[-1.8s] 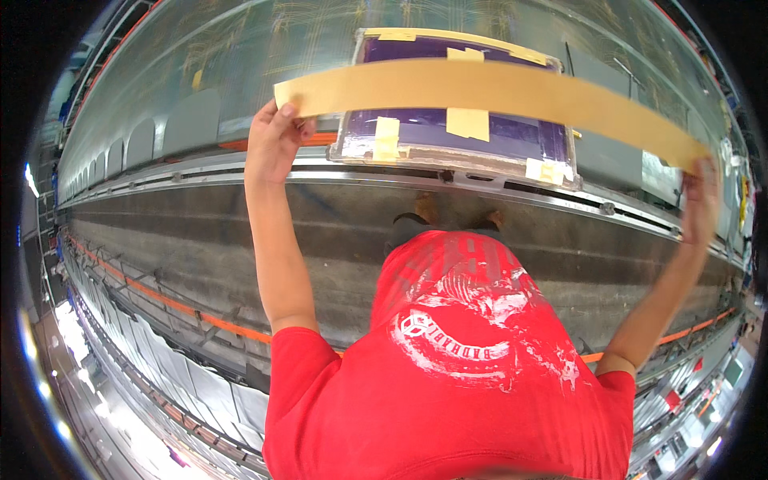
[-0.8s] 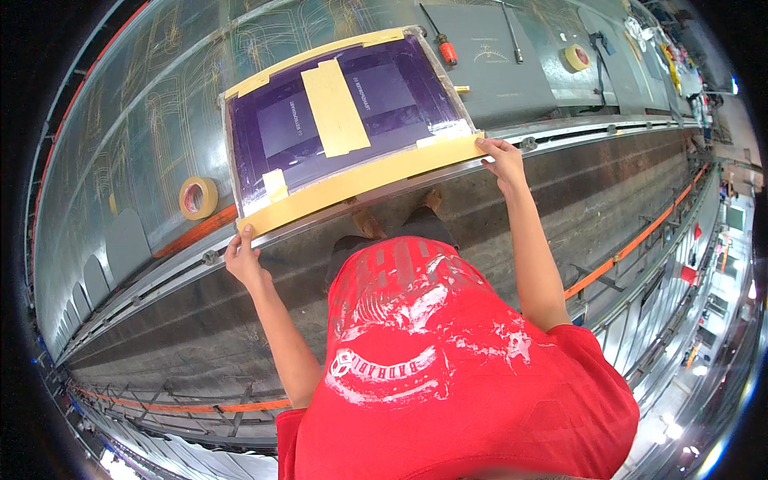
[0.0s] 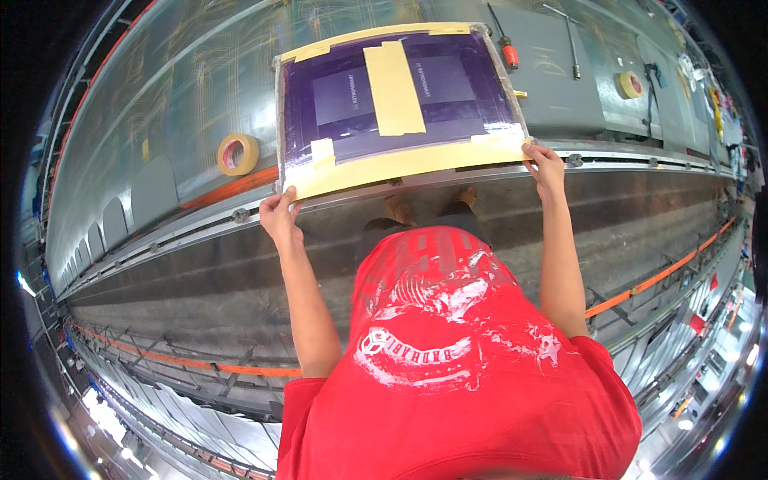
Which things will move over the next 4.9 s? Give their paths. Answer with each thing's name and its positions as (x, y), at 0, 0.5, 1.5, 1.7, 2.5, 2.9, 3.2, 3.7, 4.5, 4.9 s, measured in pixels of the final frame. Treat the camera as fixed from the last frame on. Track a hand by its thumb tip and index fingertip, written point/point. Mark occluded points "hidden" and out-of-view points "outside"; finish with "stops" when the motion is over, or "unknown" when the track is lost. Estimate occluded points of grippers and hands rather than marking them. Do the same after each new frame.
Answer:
left hand: (291, 188)/(281, 194) (336, 173)/(329, 172) (317, 182)/(330, 180) (322, 179)/(329, 178) (294, 204)/(279, 205) (313, 191)/(274, 158) (321, 201)/(288, 152) (318, 204)/(292, 157) (390, 182)/(381, 140) (448, 176)/(442, 134)
right hand: (526, 146)/(530, 147) (469, 146)/(481, 143) (491, 145)/(494, 148) (487, 145)/(496, 146) (489, 170)/(491, 180) unknown

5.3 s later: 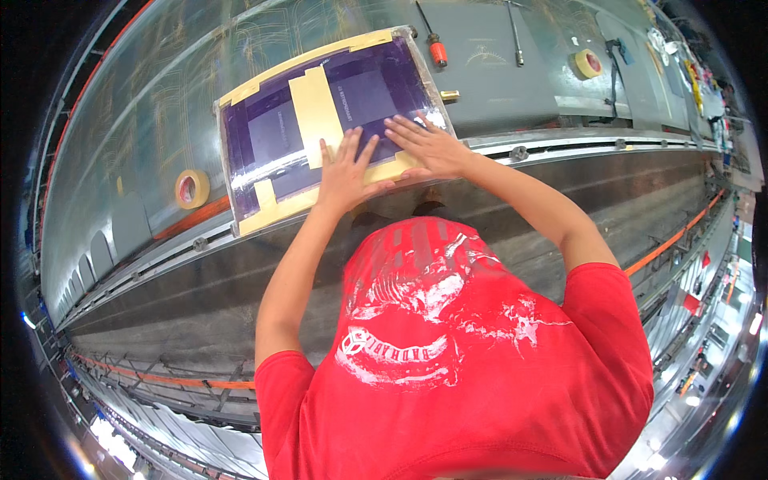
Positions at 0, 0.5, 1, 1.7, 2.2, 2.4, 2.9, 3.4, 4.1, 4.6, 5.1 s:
long strip of yellow tape: (374, 173) (374, 173) (374, 173) (374, 173) (374, 173) (374, 173) (374, 173) (374, 173) (271, 19) hidden hidden
purple printing screen with metal frame: (322, 124) (322, 124) (322, 124) (322, 124) (322, 124) (322, 124) (322, 124) (322, 124) (262, 43) (303, 33) (314, 81)
left hand: (387, 183)/(373, 139) (385, 185)/(374, 141) (354, 191)/(333, 153) (275, 224)/(252, 197) (261, 236)/(246, 204) (258, 237)/(247, 205) (299, 227)/(287, 195) (282, 228)/(272, 203) (174, 144)/(146, 144) (254, 123)/(247, 119) (263, 147)/(241, 143)
right hand: (406, 176)/(392, 133) (453, 164)/(437, 131) (424, 174)/(399, 161) (446, 169)/(436, 143) (409, 178)/(392, 146) (413, 176)/(391, 150) (371, 193)/(350, 164) (405, 180)/(380, 149) (362, 29)/(335, 5) (390, 35)/(410, 24) (382, 90)/(398, 70)

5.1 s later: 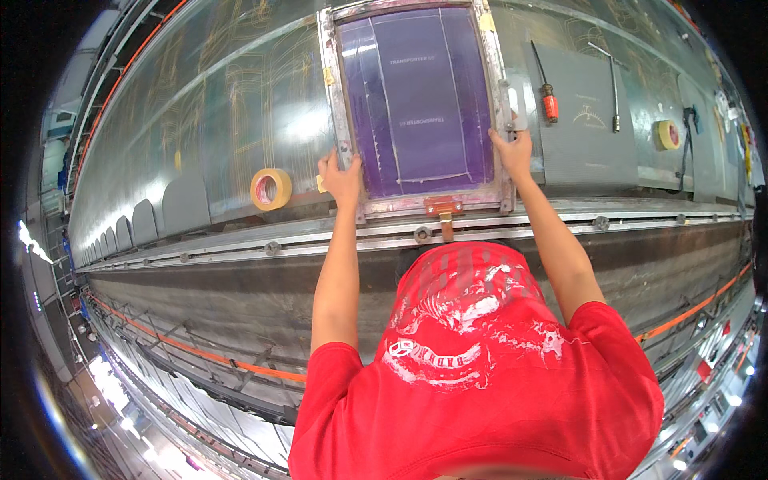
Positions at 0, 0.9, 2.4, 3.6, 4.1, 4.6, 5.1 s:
left hand: (356, 157)/(332, 146) (365, 169)/(337, 149) (414, 159)/(408, 135) (432, 180)/(416, 139) stops
right hand: (492, 130)/(509, 112) (482, 146)/(500, 140) (466, 113)/(470, 92) (506, 87)/(507, 80) (509, 100)/(516, 100) (505, 100)/(509, 100) (493, 101)/(507, 81)

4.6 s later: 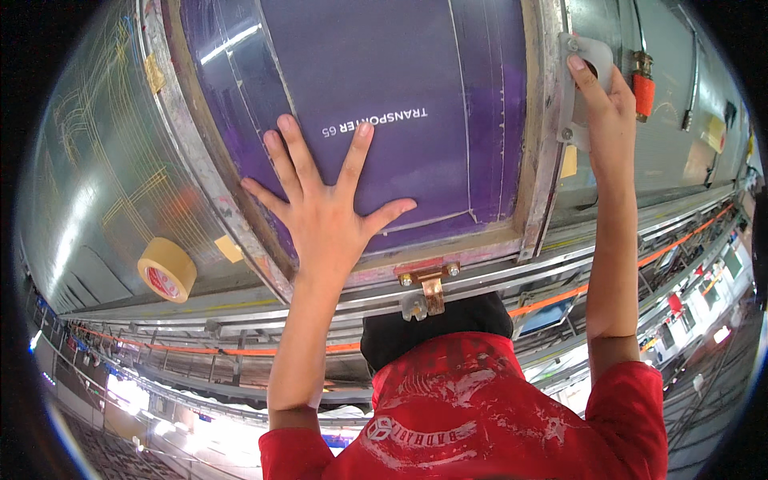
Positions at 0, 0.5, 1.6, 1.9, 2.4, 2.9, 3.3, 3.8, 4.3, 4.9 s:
left hand: (410, 206)/(367, 124) (406, 205)/(365, 131) (251, 258)/(240, 246) (314, 267)/(272, 252) (411, 191)/(379, 145) (409, 192)/(385, 147) (370, 209)/(343, 177) (376, 174)/(350, 131) (360, 174)/(328, 130) (205, 240)/(167, 245)
right hand: (573, 56)/(568, 48) (568, 73)/(604, 37) (527, 238)/(537, 223) (453, 277)/(465, 241) (432, 281)/(435, 225) (435, 283)/(437, 227) (489, 243)/(496, 207) (405, 165)/(393, 126) (419, 180)/(412, 145) (492, 181)/(526, 150)

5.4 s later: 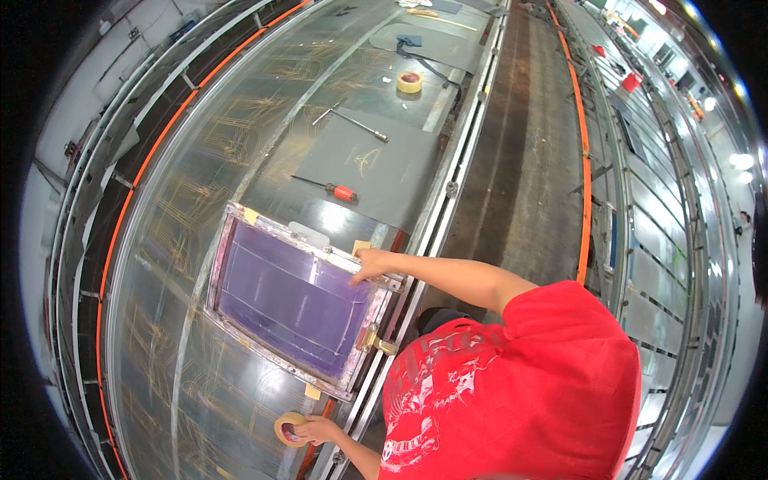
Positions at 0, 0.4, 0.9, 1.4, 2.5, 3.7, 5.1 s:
purple printing screen with metal frame: (292, 298) (283, 292) (430, 77) (572, 139) (573, 143) (565, 55) (429, 106)
roll of yellow tape: (292, 428) (295, 425) (264, 368) (381, 134) (391, 140) (455, 44) (463, 39)
roll of yellow tape: (409, 83) (409, 83) (409, 83) (409, 83) (401, 152) (460, 49) (464, 42)
left hand: (306, 416)/(295, 426) (306, 416)/(295, 422) (274, 359)/(254, 365) (383, 153)/(367, 143) (406, 158)/(391, 151) (472, 60)/(461, 46) (441, 151)/(430, 156)
right hand: (357, 282)/(358, 262) (351, 288)/(349, 274) (506, 175)/(505, 166) (587, 206)/(588, 206) (579, 193)/(587, 194) (598, 110)/(606, 111) (478, 87)/(476, 80)

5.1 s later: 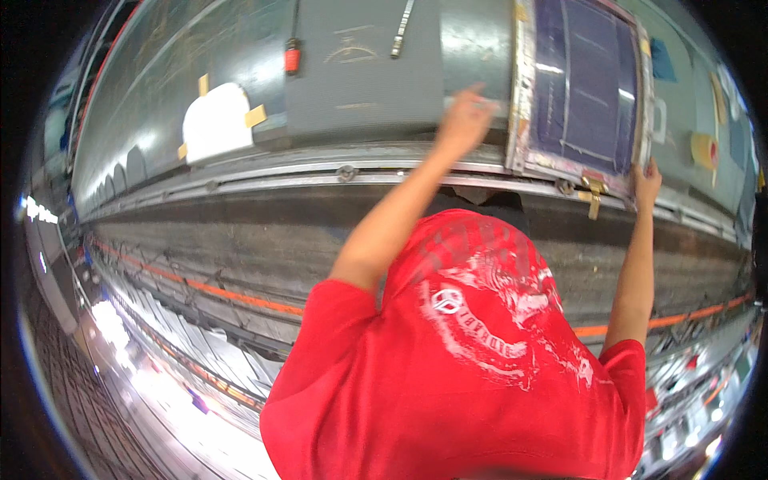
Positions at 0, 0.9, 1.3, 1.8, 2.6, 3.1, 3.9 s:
left hand: (491, 109)/(483, 96) (428, 190)/(432, 167) (421, 189)/(423, 166) (416, 185)/(417, 169) (404, 162)/(403, 150) (421, 181)/(420, 176) (420, 162)/(423, 152)
right hand: (640, 166)/(651, 163) (454, 181)/(459, 171) (456, 184)/(460, 171) (455, 171)/(455, 173) (465, 174)/(461, 177) (470, 187)/(465, 192) (511, 244)/(495, 237)

